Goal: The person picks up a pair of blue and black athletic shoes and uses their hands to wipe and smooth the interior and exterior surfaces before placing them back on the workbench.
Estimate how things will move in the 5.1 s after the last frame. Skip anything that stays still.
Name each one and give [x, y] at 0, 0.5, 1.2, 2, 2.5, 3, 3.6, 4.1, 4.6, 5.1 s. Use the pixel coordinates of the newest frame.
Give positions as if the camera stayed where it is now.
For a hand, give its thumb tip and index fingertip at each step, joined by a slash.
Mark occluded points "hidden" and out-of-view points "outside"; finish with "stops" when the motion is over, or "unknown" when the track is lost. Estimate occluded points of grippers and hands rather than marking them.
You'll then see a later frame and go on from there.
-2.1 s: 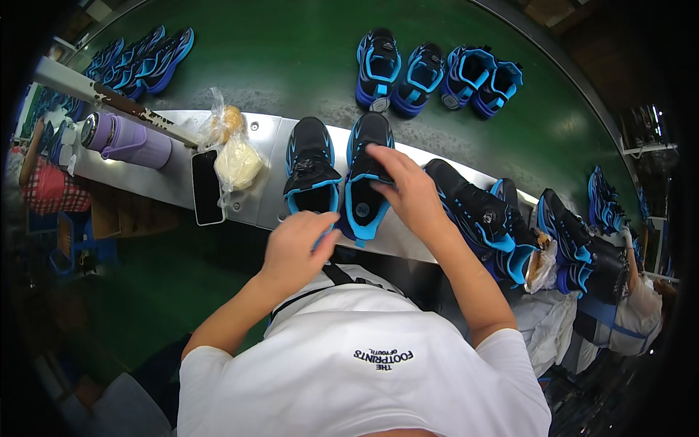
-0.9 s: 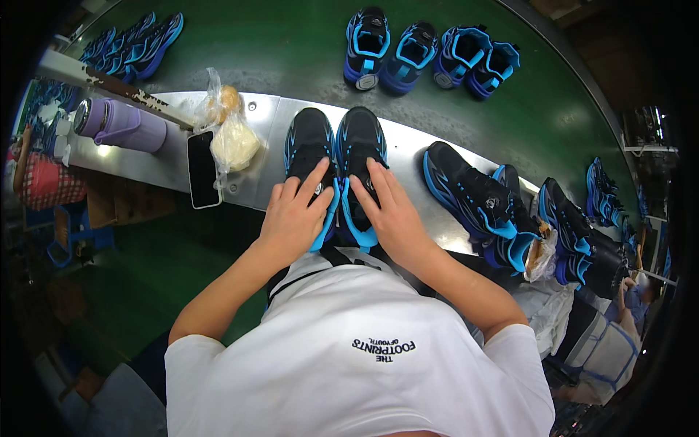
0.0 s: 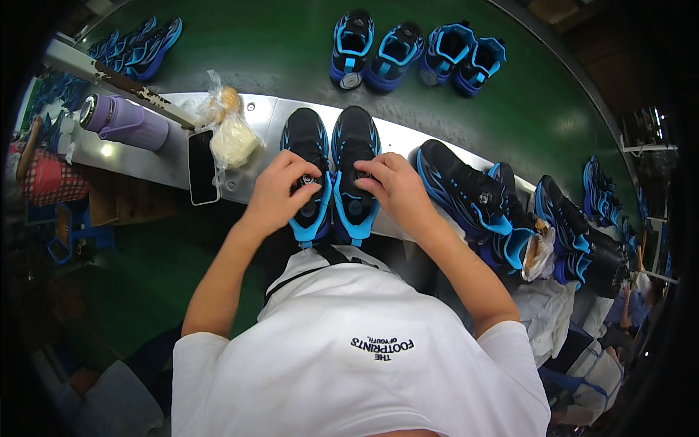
left hand: [311, 187]/[314, 174] [312, 183]/[315, 170] [308, 191]/[315, 167] [313, 188]/[313, 169] [342, 212]/[344, 204] [337, 204]/[347, 203] [368, 188]/[342, 174] [346, 183]/[342, 174] [306, 183]/[308, 166] [310, 194]/[314, 166]
right hand: [359, 187]/[357, 170] [361, 193]/[361, 174] [360, 186]/[363, 163] [355, 200]/[353, 177] [359, 193]/[358, 172] [343, 196]/[341, 183] [346, 208]/[356, 154] [357, 201]/[351, 166] [358, 195]/[358, 170] [365, 175]/[362, 156]

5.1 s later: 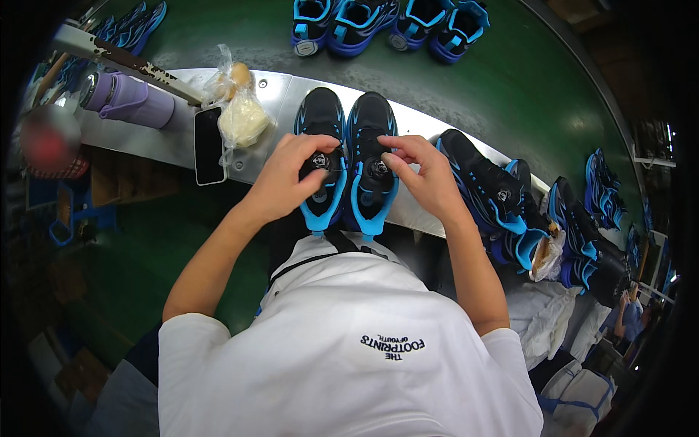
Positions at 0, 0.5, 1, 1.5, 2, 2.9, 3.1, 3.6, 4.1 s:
black and blue athletic shoe: [320, 156] [320, 157] [317, 157] [313, 157] [321, 147] outside stops
black and blue athletic shoe: [372, 161] [371, 161] [370, 160] [370, 160] [373, 154] outside stops
black and blue athletic shoe: [419, 22] [419, 22] [419, 22] [419, 22] [419, 22] [438, 52] [347, 119] [337, 153] [334, 159]
black and blue athletic shoe: [460, 32] [460, 32] [460, 32] [460, 32] [447, 15] [480, 77] [400, 130] [387, 174] [394, 174]
left hand: [324, 178]/[330, 149] [320, 167]/[321, 132] [302, 200]/[308, 201] [313, 202]/[317, 201] [367, 211]/[361, 211] [371, 50]/[364, 24] [351, 135]/[334, 97] [345, 150]/[354, 128] [359, 193]/[357, 190]
right hand: [385, 162]/[382, 141] [383, 161]/[376, 145] [319, 178]/[306, 160] [313, 180]/[313, 160] [385, 18]/[410, 5] [455, 75]/[463, 77] [364, 203]/[367, 180] [401, 175]/[395, 145] [416, 218]/[395, 194]

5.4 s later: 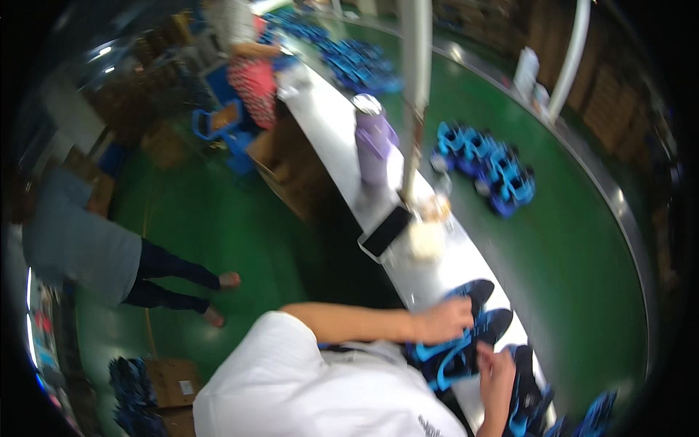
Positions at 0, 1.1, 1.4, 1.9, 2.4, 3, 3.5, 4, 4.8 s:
left hand: [458, 334]/[468, 327] [450, 322]/[466, 312] [450, 318]/[468, 310] [451, 360]/[444, 367] [460, 357]/[457, 364] [458, 355]/[456, 363] [449, 318]/[464, 307] [445, 318]/[471, 302] [442, 308]/[455, 306]
right hand: [480, 358]/[484, 350] [465, 350]/[473, 333] [467, 349]/[480, 337] [461, 351]/[472, 338] [467, 351]/[479, 337] [468, 349]/[480, 339] [491, 346]/[495, 337] [488, 345]/[490, 336] [481, 327]/[482, 317]

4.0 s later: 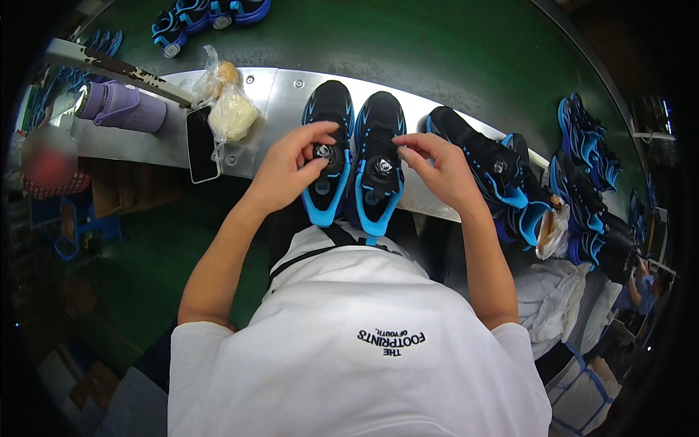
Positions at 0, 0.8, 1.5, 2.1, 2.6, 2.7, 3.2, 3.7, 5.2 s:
black and blue athletic shoe: [327, 151] [326, 150] [328, 154] [328, 153] [331, 153] [331, 153] [325, 155] [331, 137] [242, 8]
black and blue athletic shoe: [379, 163] [380, 162] [381, 164] [381, 164] [381, 164] [381, 164] [381, 164] [383, 161] [293, 21]
black and blue athletic shoe: [481, 160] [481, 160] [481, 160] [481, 160] [481, 160] [481, 160] [481, 160] [481, 160] [363, 142]
black and blue athletic shoe: [524, 193] [524, 193] [524, 193] [524, 193] [524, 193] [524, 193] [524, 193] [524, 193] [404, 166]
left hand: [326, 167]/[337, 128] [312, 162]/[324, 148] [325, 187]/[339, 179] [312, 177]/[324, 188] [340, 166]/[327, 150] [333, 170]/[324, 152] [331, 210]/[335, 205] [366, 191]/[360, 186] [357, 152]/[366, 124]
right hand: [403, 154]/[398, 142] [373, 144]/[366, 132] [334, 171]/[322, 152] [346, 163]/[345, 125] [334, 181]/[331, 135] [336, 179]/[330, 135] [330, 170]/[324, 152] [393, 159]/[394, 136] [418, 175]/[430, 146]

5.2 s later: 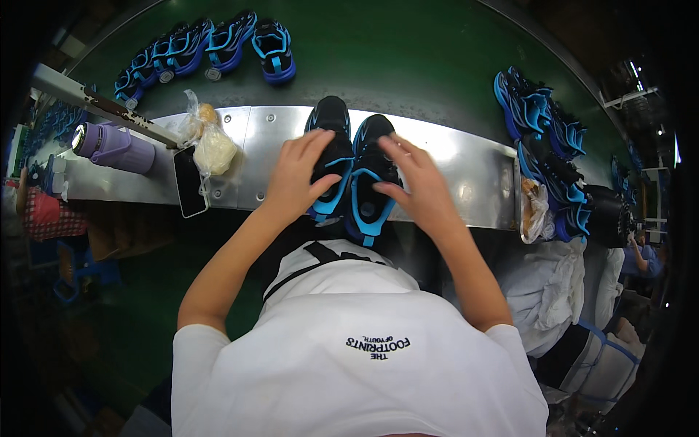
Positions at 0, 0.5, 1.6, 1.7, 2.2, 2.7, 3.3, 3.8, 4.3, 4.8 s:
black and blue athletic shoe: [329, 158] [329, 163] [329, 173] [330, 170] [327, 174] [328, 173] [326, 175] [324, 177] [328, 169] [328, 169]
left hand: [326, 170]/[329, 142] [318, 175]/[337, 163] [334, 187]/[343, 183] [334, 188]/[344, 181] [340, 175]/[344, 155] [341, 160]/[337, 152] [337, 159]/[332, 152] [330, 171]/[339, 158] [376, 194]/[375, 202] [376, 201]/[382, 211]
right hand: [383, 180]/[389, 152] [387, 174]/[387, 154] [378, 197]/[367, 181] [375, 198]/[366, 183] [383, 176]/[372, 162] [381, 172]/[379, 160] [381, 166]/[381, 152] [382, 173]/[378, 157] [381, 180]/[374, 165] [386, 199]/[376, 179]

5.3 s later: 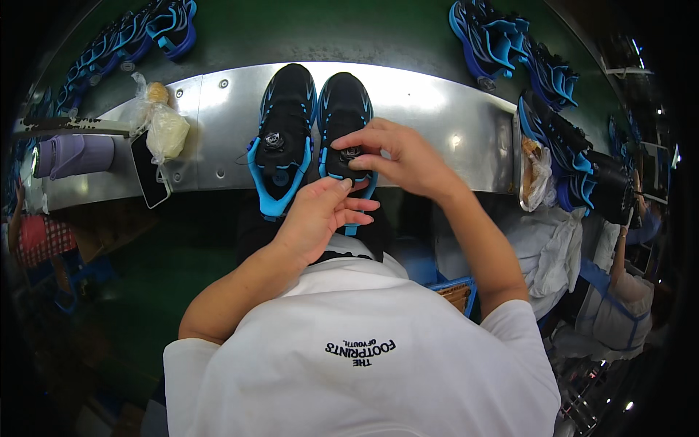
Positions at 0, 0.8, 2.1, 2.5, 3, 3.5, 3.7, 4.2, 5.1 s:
black and blue athletic shoe: [283, 138] [283, 138] [294, 151] [294, 151] [285, 142] [280, 151] [283, 152] stops
left hand: [347, 181]/[363, 183] [347, 182]/[362, 183] [286, 165]/[298, 139] [284, 175]/[294, 149] [288, 162]/[289, 170] [287, 176]/[296, 178] [289, 179]/[301, 178] [294, 181]/[304, 185] [302, 182]/[308, 183]
right hand: [353, 173]/[343, 147] [353, 171]/[341, 151] [267, 97]/[270, 74] [269, 92]/[272, 76] [273, 77]/[277, 70] [291, 168]/[273, 157] [288, 160]/[283, 143] [284, 175]/[286, 154] [290, 170]/[288, 148]

